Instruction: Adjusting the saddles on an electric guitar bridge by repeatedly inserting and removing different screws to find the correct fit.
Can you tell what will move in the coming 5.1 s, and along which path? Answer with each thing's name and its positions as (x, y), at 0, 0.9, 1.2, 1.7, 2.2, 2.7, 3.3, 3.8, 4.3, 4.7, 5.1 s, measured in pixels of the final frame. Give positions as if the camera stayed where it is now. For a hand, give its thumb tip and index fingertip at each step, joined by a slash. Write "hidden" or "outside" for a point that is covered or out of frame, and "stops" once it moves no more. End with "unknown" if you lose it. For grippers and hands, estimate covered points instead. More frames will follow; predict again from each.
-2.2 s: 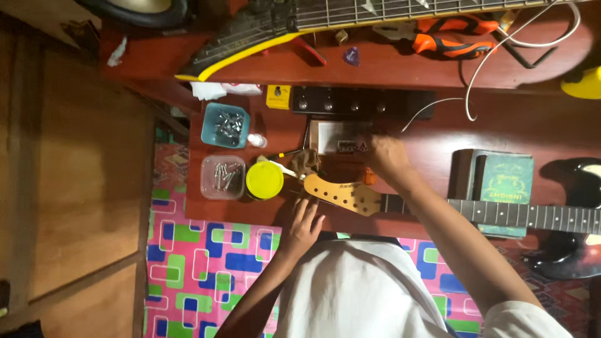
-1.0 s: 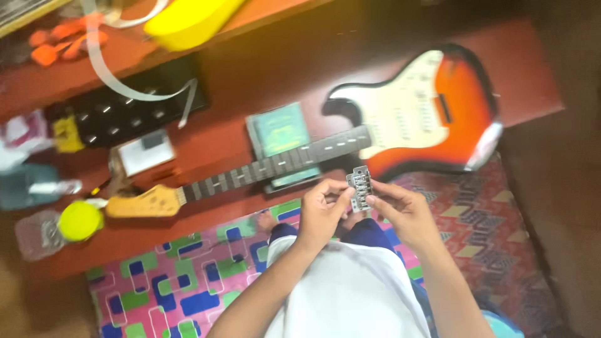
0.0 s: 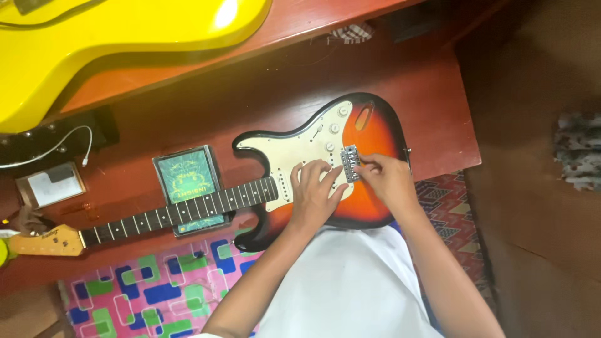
left hand: (345, 184)/(340, 169) (315, 206)/(316, 200) (241, 253)/(240, 253) (95, 331)/(83, 333) outside outside outside outside outside outside outside
right hand: (359, 170)/(360, 158) (359, 179)/(360, 161) (269, 242)/(270, 221) (115, 334)/(126, 321) (32, 326)/(33, 306) outside outside outside outside outside outside

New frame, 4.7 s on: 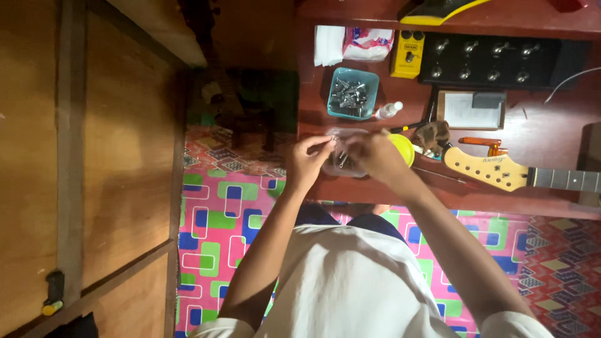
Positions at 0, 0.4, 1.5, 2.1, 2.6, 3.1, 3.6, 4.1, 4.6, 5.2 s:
small silver screw: hidden hidden (535, 222) outside outside outside outside outside outside outside
small silver screw: (334, 138) (324, 145) (505, 213) outside (584, 139) outside outside outside stops
left hand: (334, 146)/(332, 138) (325, 151)/(321, 144) (504, 218)/(503, 206) outside (584, 142)/(579, 134) outside outside (582, 212)/(582, 223) (493, 195)/(475, 181) (502, 198)/(496, 200)
right hand: (345, 144)/(342, 142) (354, 147)/(354, 158) (515, 224)/(519, 215) outside outside outside outside outside outside outside

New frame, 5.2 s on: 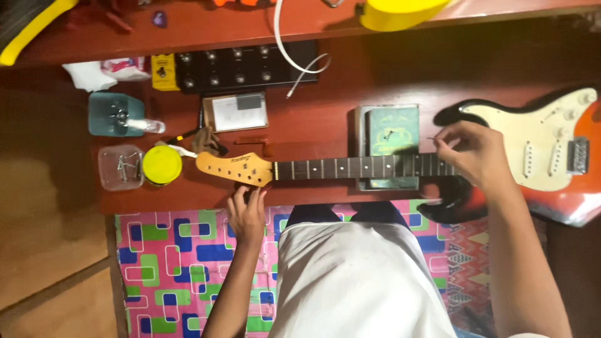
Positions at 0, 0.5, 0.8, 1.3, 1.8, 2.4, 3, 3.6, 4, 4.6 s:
red-handled screwdriver: hidden (411, 212) (543, 201) (548, 200) outside outside outside outside outside outside
small silver screw: (433, 139) outside outside outside outside hidden hidden hidden hidden hidden
left hand: (263, 192)/(258, 195) (415, 214)/(408, 204) (548, 205)/(542, 195) (553, 203)/(549, 193) outside outside (579, 176)/(580, 172) (573, 175)/(575, 172) outside outside
right hand: (434, 147)/(437, 148) outside (600, 175)/outside (576, 175)/(579, 172) outside outside outside outside outside outside

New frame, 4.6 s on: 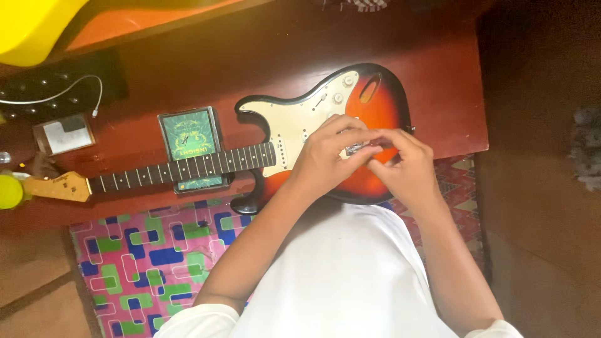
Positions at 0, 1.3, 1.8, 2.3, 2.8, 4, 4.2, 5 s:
left hand: (376, 151)/(377, 138) (374, 157)/(377, 135) (375, 161)/(374, 145) (369, 156)/(373, 140) (369, 157)/(373, 137) (373, 153)/(380, 129) (371, 152)/(378, 141) (364, 153)/(371, 145)
right hand: (369, 148)/(374, 145) (370, 155)/(368, 149) (361, 154)/(373, 149) (363, 155)/(363, 144) (366, 154)/(366, 145) (370, 154)/(375, 148) (368, 150)/(368, 147) (386, 147)/(388, 146)

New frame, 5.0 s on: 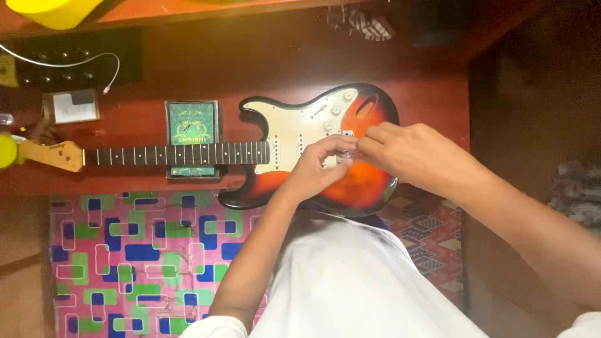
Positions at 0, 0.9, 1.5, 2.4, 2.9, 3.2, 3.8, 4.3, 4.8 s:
red-handled screwdriver: (357, 150) (343, 149) (346, 153) (353, 148) (350, 145) (341, 145) (346, 149) stops
left hand: (354, 156)/(361, 149) (344, 156)/(346, 144) (345, 160)/(350, 145) (347, 155)/(348, 153) (344, 155)/(346, 156) (341, 153)/(346, 154) (342, 154)/(350, 156) (337, 151)/(350, 153) (343, 152)/(351, 152)
right hand: (375, 152)/(376, 152) (353, 156)/(356, 154) (368, 162)/(364, 159) (347, 157)/(385, 164) (344, 152)/(376, 163) (365, 150)/(363, 151) (384, 154)/(370, 157) (383, 152)/(364, 152) (385, 152)/(362, 150)

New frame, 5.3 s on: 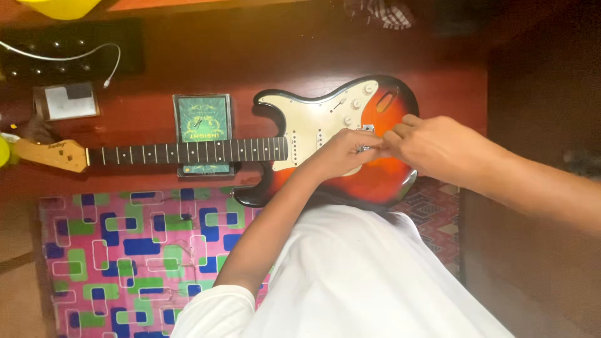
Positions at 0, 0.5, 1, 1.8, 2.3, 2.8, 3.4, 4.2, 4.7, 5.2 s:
red-handled screwdriver: (382, 146) (341, 122) (319, 153) (325, 148) (324, 150) (307, 157) (144, 142) (121, 113) hidden hidden
small silver screw: (198, 122) (198, 122) (198, 122) (198, 122) (198, 122) (198, 122) (215, 125) (245, 131) (358, 129) (357, 127)
left hand: (382, 156)/(392, 151) (349, 126)/(358, 129) (324, 153)/(330, 149) (330, 150)/(334, 144) (327, 151)/(331, 144) (310, 159)/(315, 148) (142, 142)/(156, 137) (129, 119)/(147, 121) unknown
right hand: (418, 168)/(405, 152) (389, 132)/(387, 127) (373, 146)/(378, 128) (375, 145)/(376, 129) (374, 144)/(376, 128) (370, 146)/(378, 124) (194, 125)/(190, 122) (236, 131)/(235, 121) (362, 131)/(362, 126) (360, 131)/(359, 129)

